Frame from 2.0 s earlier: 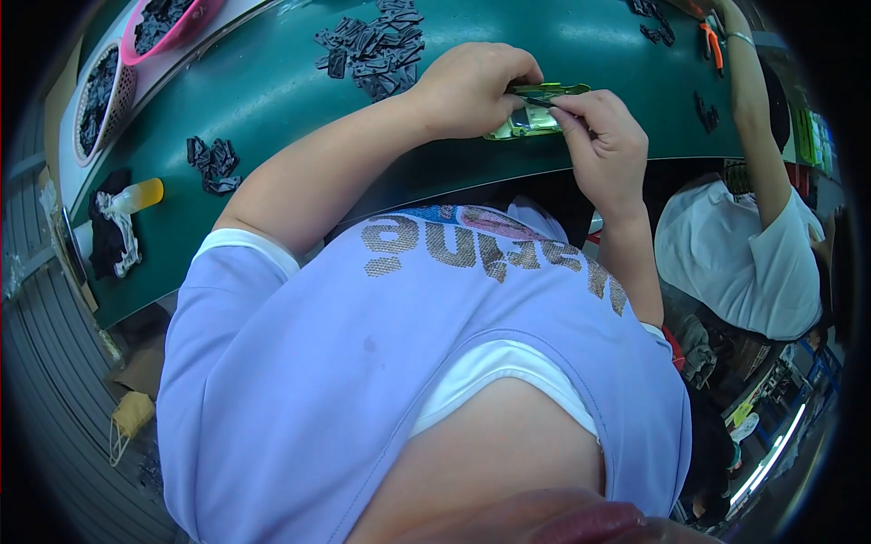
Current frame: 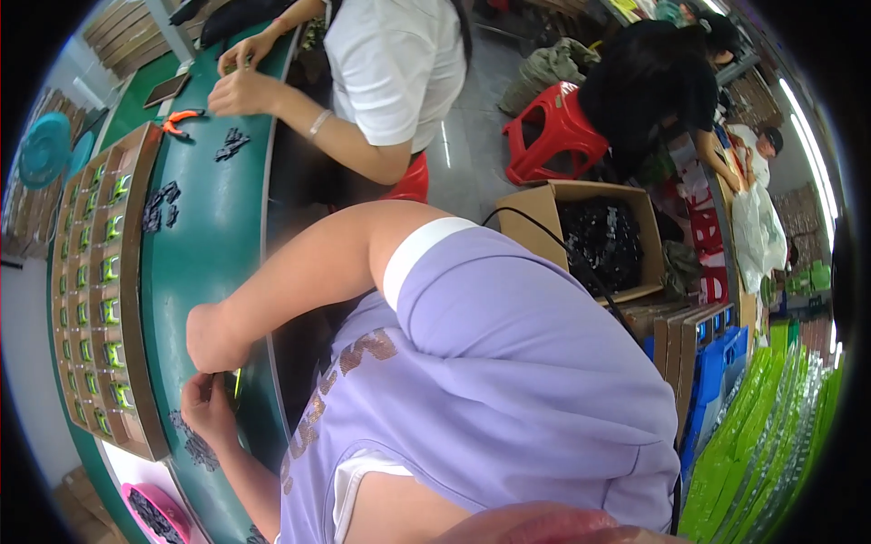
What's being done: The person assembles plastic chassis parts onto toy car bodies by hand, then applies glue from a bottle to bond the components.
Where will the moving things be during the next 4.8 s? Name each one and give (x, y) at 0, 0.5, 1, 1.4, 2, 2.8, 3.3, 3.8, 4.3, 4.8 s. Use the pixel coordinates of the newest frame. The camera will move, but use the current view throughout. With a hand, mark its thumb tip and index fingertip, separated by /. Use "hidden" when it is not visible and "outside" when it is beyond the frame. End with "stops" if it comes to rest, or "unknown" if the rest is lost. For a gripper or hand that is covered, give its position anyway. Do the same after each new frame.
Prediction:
green toy car body: (238, 384) (234, 380) (231, 354) (221, 343) (226, 342) (223, 354) stops
small black plastic part: hidden hidden hidden (179, 202) (186, 274) (232, 359) (231, 358) (231, 360) (233, 362) hidden
left hand: (213, 371)/(208, 370) (214, 377)/(208, 378) (236, 369)/(210, 362) (239, 361)/(202, 350) (240, 364)/(201, 343) (234, 369)/(200, 349) (233, 370)/(196, 351) (233, 371)/(197, 350) (232, 371)/(210, 366) (228, 366)/(220, 368)
right hand: (227, 354)/(228, 352) (226, 362)/(224, 359) (220, 331)/(219, 319) (176, 201)/(175, 189) (186, 266)/(173, 266) (231, 344)/(226, 348) (231, 343)/(226, 346) (230, 341)/(227, 349) (230, 338)/(223, 350) (234, 338)/(208, 349)

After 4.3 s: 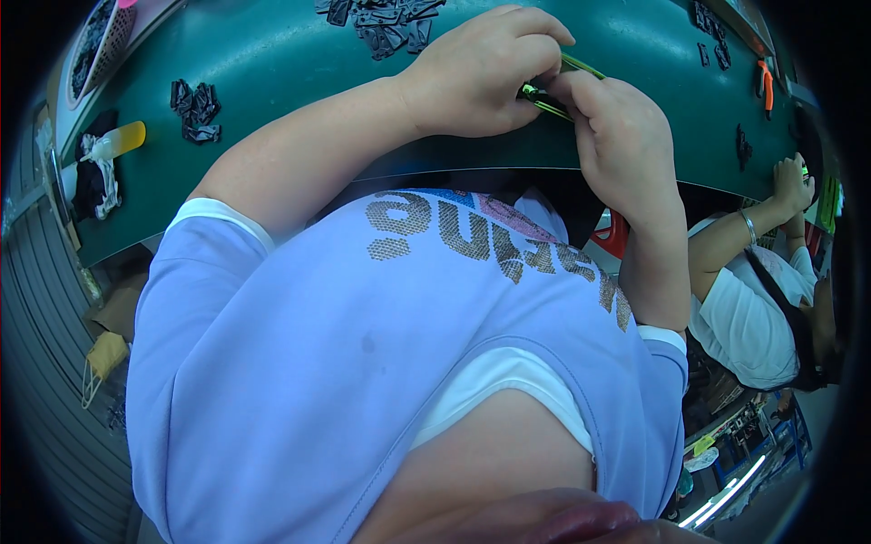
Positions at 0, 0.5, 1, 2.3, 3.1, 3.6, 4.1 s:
green toy car body: (561, 84) (569, 84) (570, 86) (574, 90) (561, 144) stops
left hand: (533, 97)/(556, 69) (546, 96)/(545, 82) (534, 83)/(539, 74) (566, 99)/(584, 67) (567, 60)/(586, 72) stops
right hand: (581, 105)/(565, 89) (577, 109)/(581, 74) (575, 115)/(572, 66) (590, 113)/(593, 74) (591, 102)/(593, 87) (569, 101)/(577, 87) (592, 102)/(592, 93)

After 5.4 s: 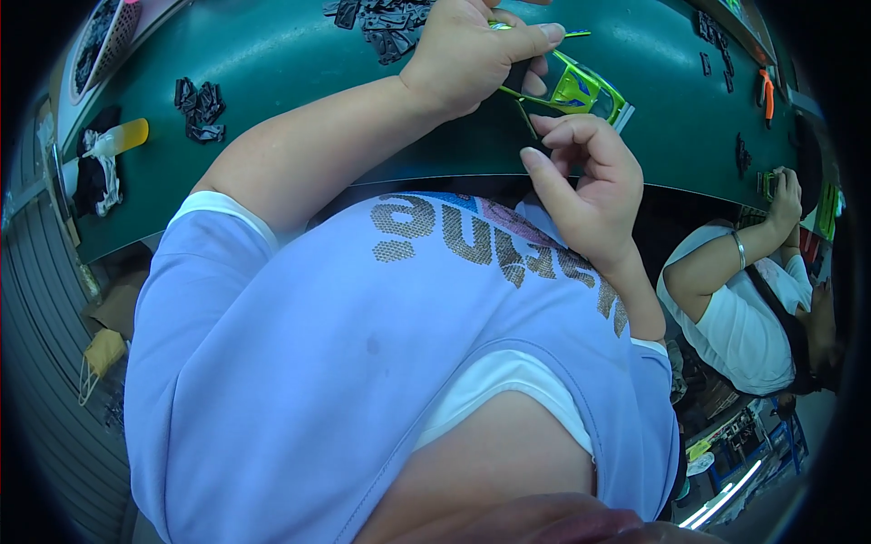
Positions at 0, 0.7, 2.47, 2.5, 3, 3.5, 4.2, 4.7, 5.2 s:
green toy car body: (566, 84) (586, 87) (553, 82) (551, 89) (582, 89) outside outside stops
green toy car body: hidden hidden hidden hidden outside outside outside (583, 14) (561, 69)
left hand: (553, 26)/(540, 5) (553, 20)/(551, 9) (546, 20)/(554, 21) (549, 26)/(556, 25) (544, 14)/(556, 12) (558, 28)/(566, 27) (537, 47)/(545, 37) (548, 67)/outside (537, 90)/(554, 35)
right hand: (530, 156)/(552, 141) (556, 113)/(524, 132) (550, 126)/(578, 47) (547, 130)/(572, 39) (602, 119)/(612, 67) unknown

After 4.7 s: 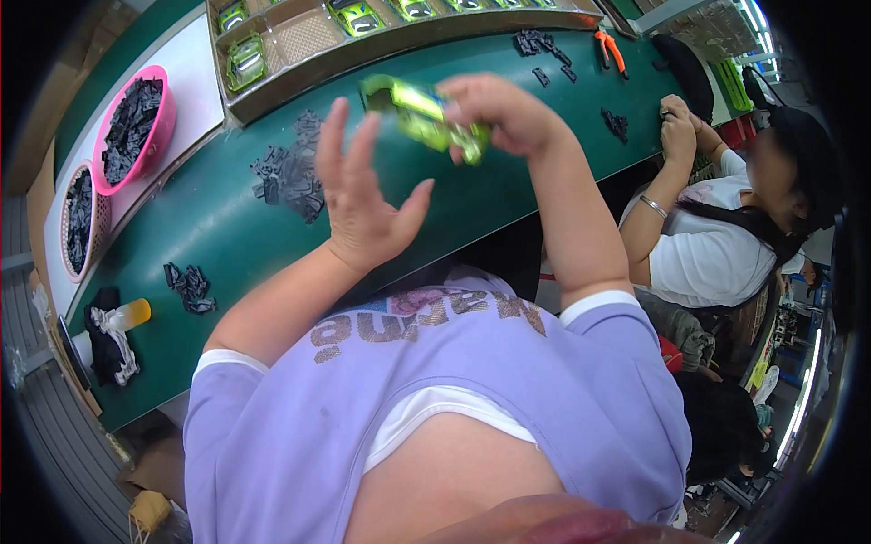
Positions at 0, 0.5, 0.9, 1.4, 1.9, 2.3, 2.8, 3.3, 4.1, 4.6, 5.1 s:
green toy car body: (423, 117) (431, 165) (431, 177) (434, 171) (423, 176) (422, 176) (415, 178) (424, 181) (425, 184) (434, 179) (437, 171)
small black plastic part: hidden (616, 119) (610, 108) (477, 160) (415, 162) (414, 161) (415, 157) hidden hidden hidden hidden
small black plastic part: (540, 76) (540, 76) (540, 76) (540, 76) (540, 76) (540, 76) (540, 76) (540, 76) (540, 76) (540, 73) (425, 183)
left hand: (415, 175)/(370, 111) (422, 192)/(414, 144) (402, 167)/(405, 146) (397, 169)/(403, 150) (397, 171)/(403, 152) (399, 168)/(402, 154) (406, 161)/(403, 154) (404, 165)/(401, 156) (404, 169)/(399, 161) (415, 202)/(416, 151) (410, 187)/(433, 141)
right hand: (446, 113)/(424, 118) (608, 115)/(616, 112) (607, 112)/(611, 109) (481, 152)/(473, 134) (432, 163)/(433, 159) (431, 161)/(432, 159) (429, 159)/(431, 154) (432, 156)/(434, 150) (430, 159)/(435, 152) (544, 79)/(555, 78) (448, 181)/(445, 174)

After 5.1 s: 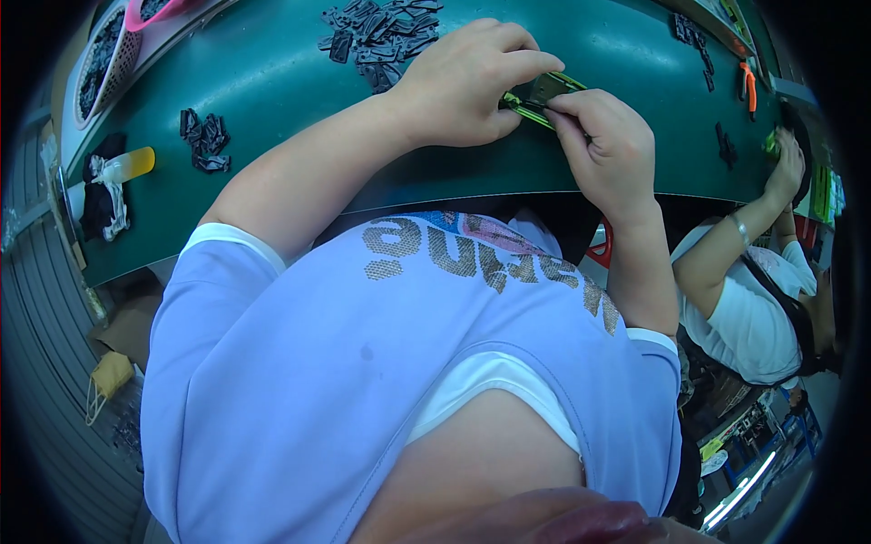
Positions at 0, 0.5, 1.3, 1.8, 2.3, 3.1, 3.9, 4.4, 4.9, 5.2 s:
green toy car body: (547, 98) (540, 96) (540, 90) (548, 101) (554, 108) (546, 159) (553, 126) (546, 60) (532, 64) (531, 83)
left hand: (507, 101)/(556, 64) (513, 100)/(553, 64) (517, 107)/(513, 102) (529, 111)/(532, 103) (547, 95)/(570, 66) (545, 82)/(565, 80) (538, 59)/(547, 54) (505, 9)/(504, 8) (513, 1)/(502, 2) (513, 6)/(501, 1)
right hand: (557, 114)/(558, 105) (554, 109)/(551, 105) (543, 119)/(548, 83) (561, 125)/(549, 68) (577, 120)/(571, 78) (572, 116)/(575, 109) (588, 81)/(586, 69) (524, 135)/(535, 122) (494, 152)/(506, 122) (489, 191)/(495, 161)

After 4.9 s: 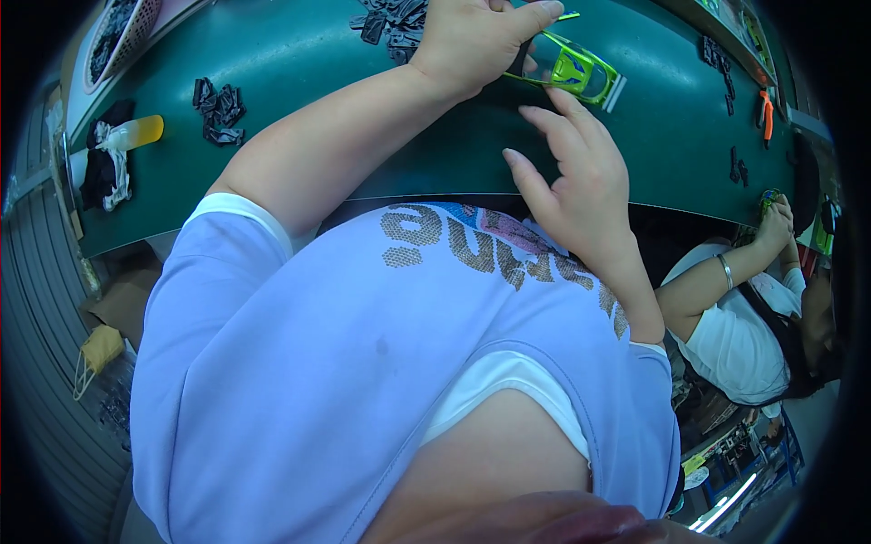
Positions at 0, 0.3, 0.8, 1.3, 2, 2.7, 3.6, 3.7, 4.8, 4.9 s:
green toy car body: (566, 68) (565, 87) (595, 87) (590, 74) (587, 68) (589, 80) (571, 156) (572, 154) (594, 84) (622, 42)
left hand: (555, 4)/(543, 4) (555, 9)/(542, 3) (557, 7)/(559, 12) outside/(548, 3) (544, 2)/(543, 6) (545, 19)/(546, 22) (587, 80)/(580, 84) (587, 81)/(580, 84) (541, 5)/(547, 6) outside
right hand: (521, 150)/(536, 123) (513, 189)/(522, 160) (561, 103)/(540, 124) (564, 113)/(568, 151) (566, 113)/(567, 149) (551, 103)/(538, 136) (597, 118)/(601, 110) (596, 119)/(599, 112) (638, 106)/(630, 64) (669, 73)/(666, 33)

